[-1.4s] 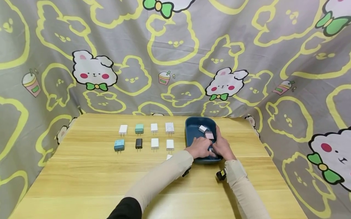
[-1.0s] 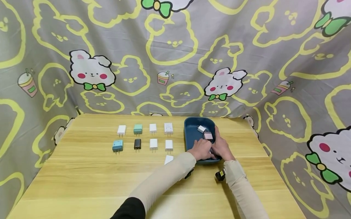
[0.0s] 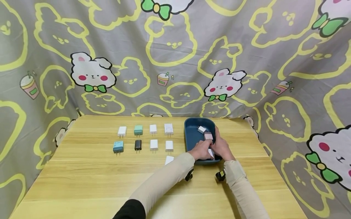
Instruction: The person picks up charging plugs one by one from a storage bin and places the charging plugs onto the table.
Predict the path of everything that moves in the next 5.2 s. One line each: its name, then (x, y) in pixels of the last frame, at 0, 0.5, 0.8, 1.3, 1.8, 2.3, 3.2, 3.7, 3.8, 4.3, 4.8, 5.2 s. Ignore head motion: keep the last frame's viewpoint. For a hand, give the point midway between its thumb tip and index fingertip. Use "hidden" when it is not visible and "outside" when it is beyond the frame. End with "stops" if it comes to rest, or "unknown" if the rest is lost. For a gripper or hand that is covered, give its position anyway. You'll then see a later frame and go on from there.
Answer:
white charging plug: (211, 153) (208, 150) (207, 150) (206, 149) (206, 147) (207, 148) (202, 146) (194, 146) (192, 146) (179, 146) (166, 148) (159, 152)
left hand: (215, 155) (211, 153) (210, 151) (210, 147) (209, 145) (210, 144) (204, 143) (197, 142) (195, 142) (180, 142) (167, 144) (160, 148)

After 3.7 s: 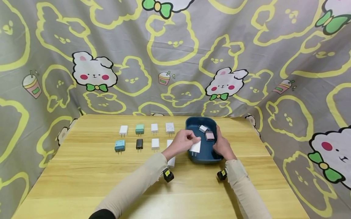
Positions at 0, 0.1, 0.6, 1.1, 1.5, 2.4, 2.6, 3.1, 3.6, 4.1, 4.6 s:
white charging plug: (195, 145) (193, 145) (180, 145) (167, 147) (161, 151) (154, 159) (154, 160) (155, 159) (155, 160) (154, 158) (153, 157)
left hand: (198, 142) (196, 142) (182, 141) (168, 143) (161, 148) (154, 155) (154, 156) (154, 155) (152, 157) (169, 165) (171, 168)

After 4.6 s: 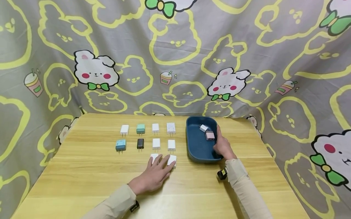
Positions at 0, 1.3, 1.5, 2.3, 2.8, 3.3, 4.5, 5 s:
left hand: (172, 169) (180, 160) (189, 155) (210, 139) (213, 140) (213, 139) (214, 140) (212, 144)

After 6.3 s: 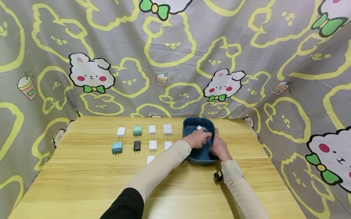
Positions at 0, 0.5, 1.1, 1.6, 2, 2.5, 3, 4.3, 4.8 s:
pink charging plug: hidden (204, 142) (205, 144) (205, 144) (204, 143) (201, 143) (197, 143) (168, 139) (157, 141)
left hand: (205, 143) (207, 146) (210, 144) (208, 144) (207, 144) (203, 143) (201, 142) (171, 137) (159, 139)

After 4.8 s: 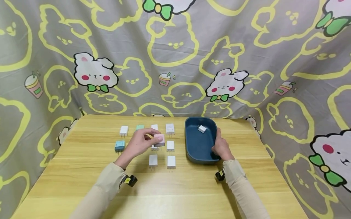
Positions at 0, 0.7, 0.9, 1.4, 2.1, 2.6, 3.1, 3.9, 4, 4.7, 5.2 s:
pink charging plug: (159, 140) (144, 150) (141, 153) (138, 155) (138, 158) stops
left hand: (161, 138) (145, 149) (142, 151) (139, 154) (138, 157) (138, 158) (137, 158) (136, 158) stops

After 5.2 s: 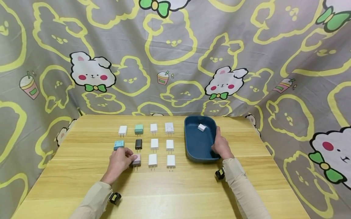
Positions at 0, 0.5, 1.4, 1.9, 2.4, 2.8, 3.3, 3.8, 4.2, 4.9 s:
left hand: (134, 159) (134, 158) (135, 153) (150, 143) (167, 138) (180, 136) (193, 134) (199, 133) (202, 132) (206, 130)

